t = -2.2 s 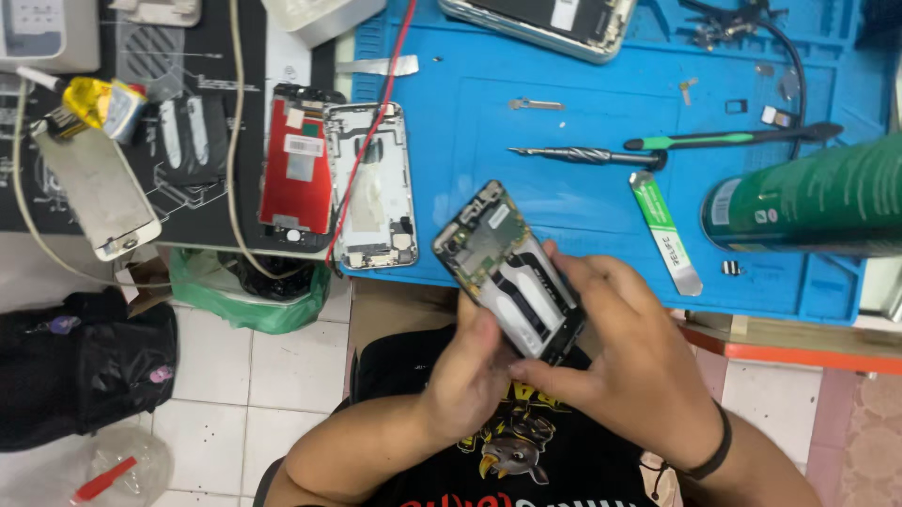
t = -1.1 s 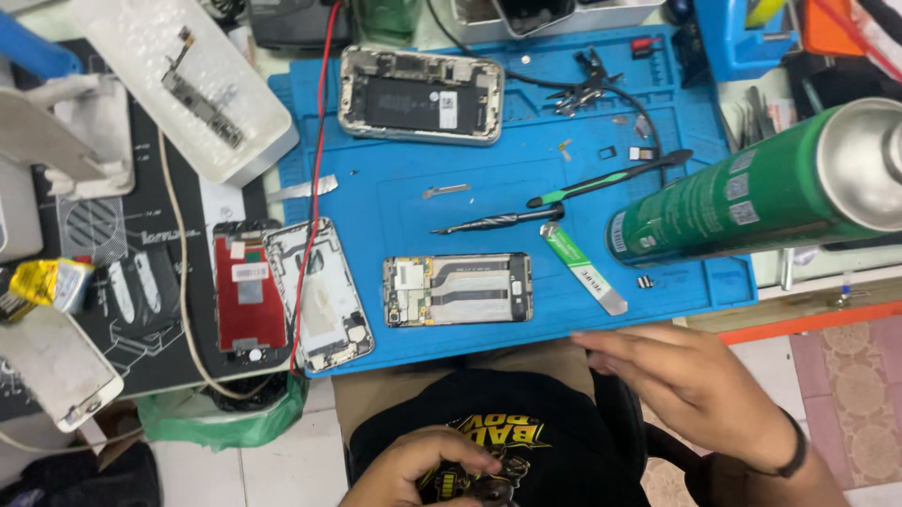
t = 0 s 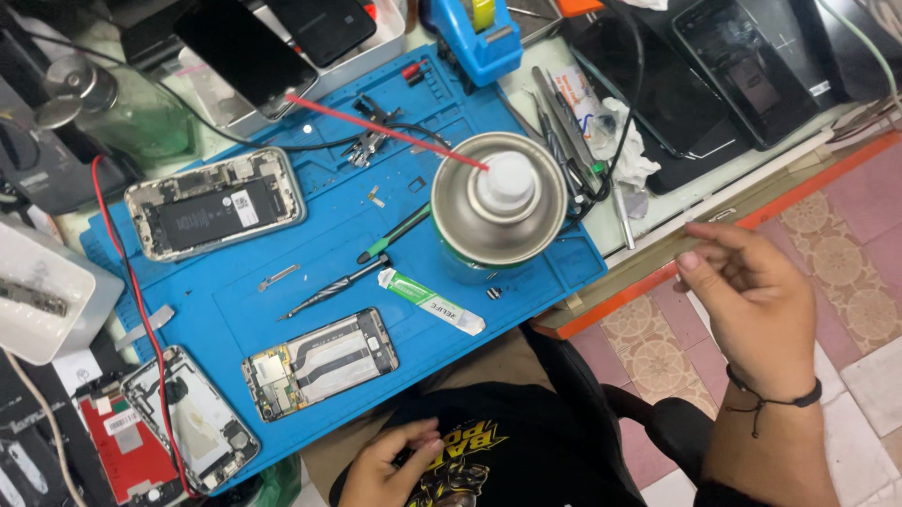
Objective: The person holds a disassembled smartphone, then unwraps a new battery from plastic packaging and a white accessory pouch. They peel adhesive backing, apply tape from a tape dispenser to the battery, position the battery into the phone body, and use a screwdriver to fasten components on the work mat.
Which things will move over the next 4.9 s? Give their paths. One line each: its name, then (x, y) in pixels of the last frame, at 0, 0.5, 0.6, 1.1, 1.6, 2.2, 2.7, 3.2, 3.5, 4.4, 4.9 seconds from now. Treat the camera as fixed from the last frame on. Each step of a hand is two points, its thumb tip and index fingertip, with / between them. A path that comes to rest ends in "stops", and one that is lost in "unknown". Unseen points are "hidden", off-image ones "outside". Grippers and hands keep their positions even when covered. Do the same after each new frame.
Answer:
green spray can: (493, 214) (493, 214) (511, 197) (556, 218) outside outside outside stops
blue tape dispenser: (475, 35) (475, 35) (475, 35) (475, 35) (475, 35) (475, 35) (475, 35) (486, 4) (459, 131) (258, 364) (248, 390)
piece of clear tape: hidden hidden hidden hidden hidden hidden hidden hidden hidden (388, 374) (389, 400)
left hand: (439, 451)/(436, 440) (458, 469)/(447, 437) (457, 467)/(445, 434) (481, 426)/(472, 402) (363, 395)/(389, 367) (399, 423)/(416, 391) outside (377, 445)/(360, 405) (333, 336)/(337, 275) (194, 365)/(214, 271) (184, 397)/(202, 295)
right hand: (690, 265)/(690, 247) (517, 299)/(588, 181) (475, 281)/(531, 183) (527, 237)/(567, 132) outside outside (133, 405)/(179, 368) (475, 58)/(535, 10) (473, 206)/(514, 151) (414, 368)/(408, 375) (387, 389)/(393, 399)

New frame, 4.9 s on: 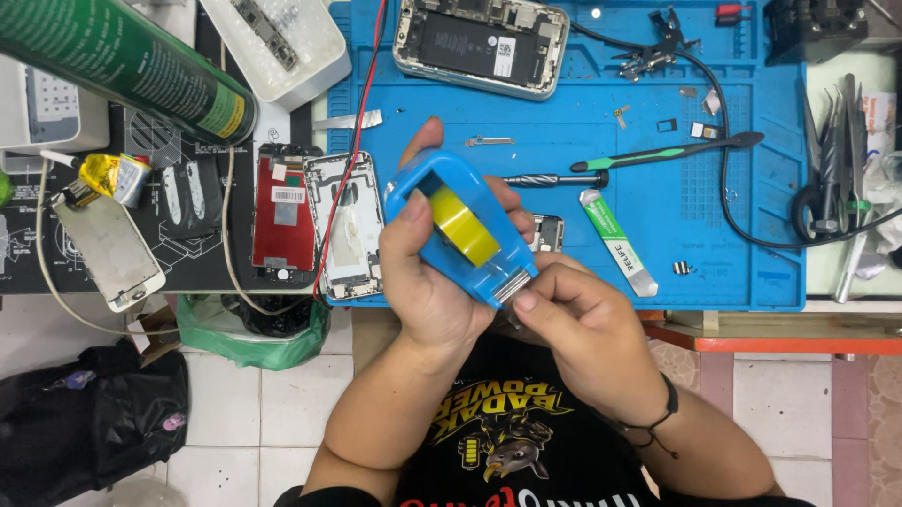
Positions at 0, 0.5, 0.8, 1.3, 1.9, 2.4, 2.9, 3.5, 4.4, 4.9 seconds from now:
blue tape dispenser: (459, 225) (429, 294) (414, 304) (410, 303) (389, 320) (370, 303) (417, 299) (393, 301) (901, 19) (862, 8)
piece of clear tape: (519, 313) (507, 363) (506, 365) (501, 353) (478, 365) (535, 336) (540, 257) (503, 255) hidden hidden
left hand: (408, 198)/(436, 120) (397, 303)/(407, 197) (379, 335)/(380, 212) (387, 336)/(377, 211) (335, 351)/(341, 244) (301, 320)/(316, 217) (416, 318)/(387, 216) (340, 316)/(349, 216) (562, 249)/(527, 169) (530, 285)/(504, 214)
right hand: (523, 302)/(522, 314) (513, 385)/(551, 383) (519, 378)/(545, 377) (509, 354)/(524, 357) (482, 367)/(493, 375) (561, 365)/(587, 334) (509, 348)/(557, 266) (486, 347)/(510, 264) (888, 84)/outside (857, 73)/outside

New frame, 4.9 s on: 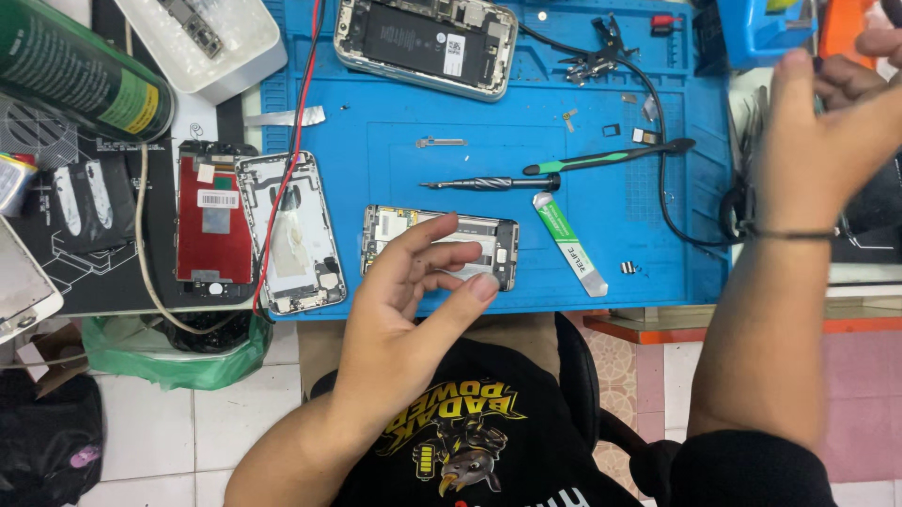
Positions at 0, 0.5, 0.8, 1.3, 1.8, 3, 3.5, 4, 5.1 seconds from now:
piece of clear tape: hidden (545, 246) (510, 319) (506, 275) (546, 216) hidden (472, 278) (484, 208) (551, 179)
piece of clear tape: hidden (518, 356) (502, 383) (500, 375) (478, 331) (438, 259) hidden hidden hidden
left hand: (487, 290)/(458, 217) (507, 351)/(509, 281) (493, 400)/(500, 344) (476, 386)/(468, 349) (455, 343)/(432, 327) (354, 235)/(386, 277) (443, 290)/(434, 245) (460, 242)/(448, 207) (535, 220)/(449, 148)
right hand: (765, 86)/outside (548, 363)/(551, 252) (519, 403)/(509, 305) (520, 390)/(520, 286) (531, 343)/(570, 229) (524, 301)/(533, 291) (515, 317)/(520, 303) (495, 248)/(499, 244) (513, 221)/(520, 195)

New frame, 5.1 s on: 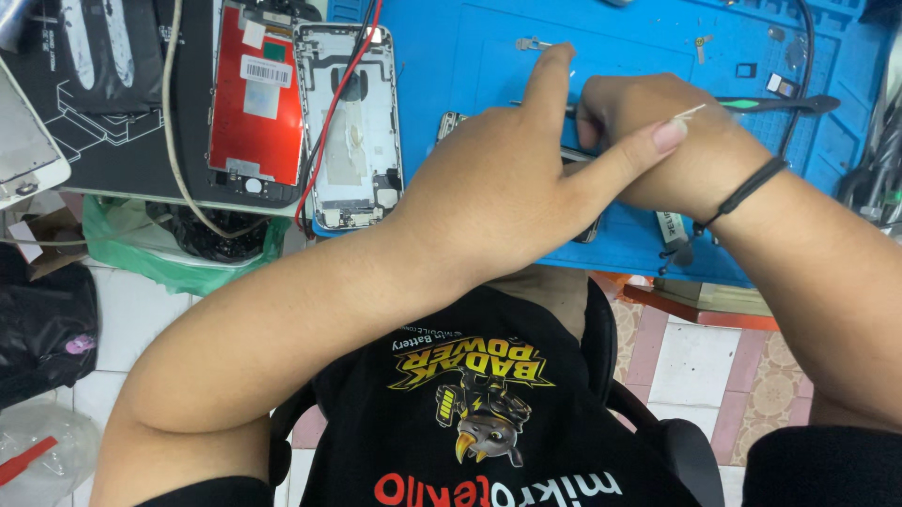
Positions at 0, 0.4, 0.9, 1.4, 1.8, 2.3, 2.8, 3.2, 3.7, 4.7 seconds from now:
piece of clear tape: (689, 113) (689, 62) (625, 62) (592, 234) (539, 207) (521, 203) (523, 208) stops
left hand: (656, 162)/(545, 60) (633, 102)/(545, 47) (540, 128)/(506, 74) (561, 266)/(512, 163) (488, 219)/(459, 154) (507, 237)/(479, 184) (526, 290)/(501, 238) (520, 340)/(505, 279) (539, 415)/(538, 361) (511, 364)/(497, 324)
right hand: (585, 166)/(600, 137) (575, 185)/(609, 172) (514, 164)/(553, 149) (626, 259)/(613, 185) (575, 216)/(576, 194) (560, 216)/(565, 207) (556, 215)/(577, 205) (558, 222)/(601, 215) (595, 256)/(580, 226) (523, 273)/(523, 218)

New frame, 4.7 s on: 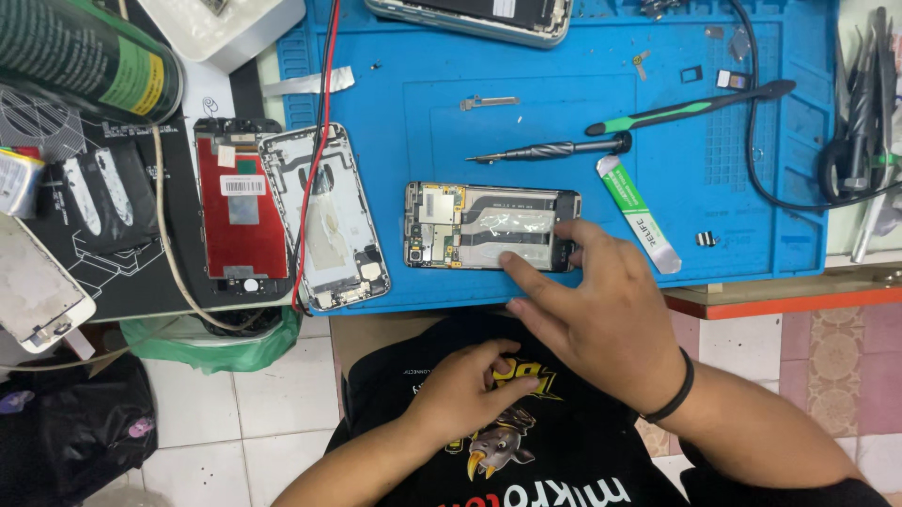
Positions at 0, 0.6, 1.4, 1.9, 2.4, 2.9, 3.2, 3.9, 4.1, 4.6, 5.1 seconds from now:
black plastic bag with white receipt: hidden hidden hidden hidden outside outside outside (752, 490) outside (748, 477) (722, 411)
left hand: (534, 389)/(514, 349) (464, 394)/(443, 357) (451, 425)/(442, 385) (457, 384)/(470, 362) (492, 345)/(492, 310) (521, 344)/(520, 296) (704, 495)/(716, 343) (655, 436)/(667, 419) outside (677, 420)/(690, 387) (635, 390)/(606, 386)
right hand: (520, 305)/(507, 255) (622, 212)/(649, 237) (736, 258)/(718, 294) outside/(884, 283) outside outside outside (638, 377)/(645, 346) (671, 447)/(670, 415) (703, 444)/(665, 382) (805, 437)/(718, 381)

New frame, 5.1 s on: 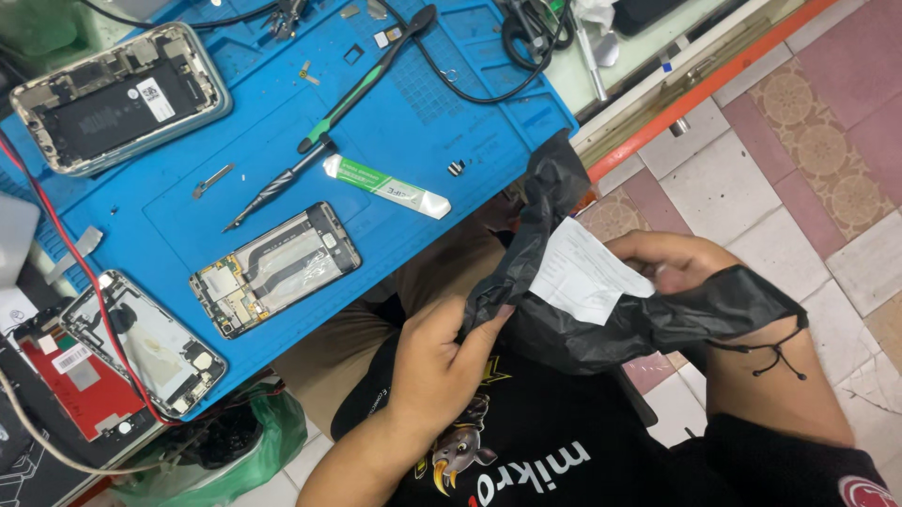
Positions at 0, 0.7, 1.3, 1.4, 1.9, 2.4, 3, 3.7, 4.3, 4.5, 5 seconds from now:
black plastic bag with white receipt: (592, 289) (586, 297) (497, 305) (495, 312) (504, 364) (512, 347) (488, 334) (473, 351) (491, 366) (492, 368) (494, 390)
left hand: (505, 318)/(484, 330) (501, 334)/(488, 304) (489, 335)/(471, 297) (488, 344)/(465, 299) (487, 370)/(469, 311) (459, 350)/(466, 338) (456, 371)/(446, 355) (454, 409)/(480, 366) (488, 400)/(487, 379) (490, 413)/(497, 385) (428, 461)/(439, 439)
right hand: (663, 269)/(597, 262) (627, 283)/(595, 294) (537, 353)/(532, 337) (548, 364)/(542, 351) (521, 340)/(506, 319) (536, 324)/(530, 320) (558, 324)/(531, 316) (526, 364)/(504, 357) (550, 376)/(529, 377) (541, 394)/(527, 388) (640, 394)/(610, 391)

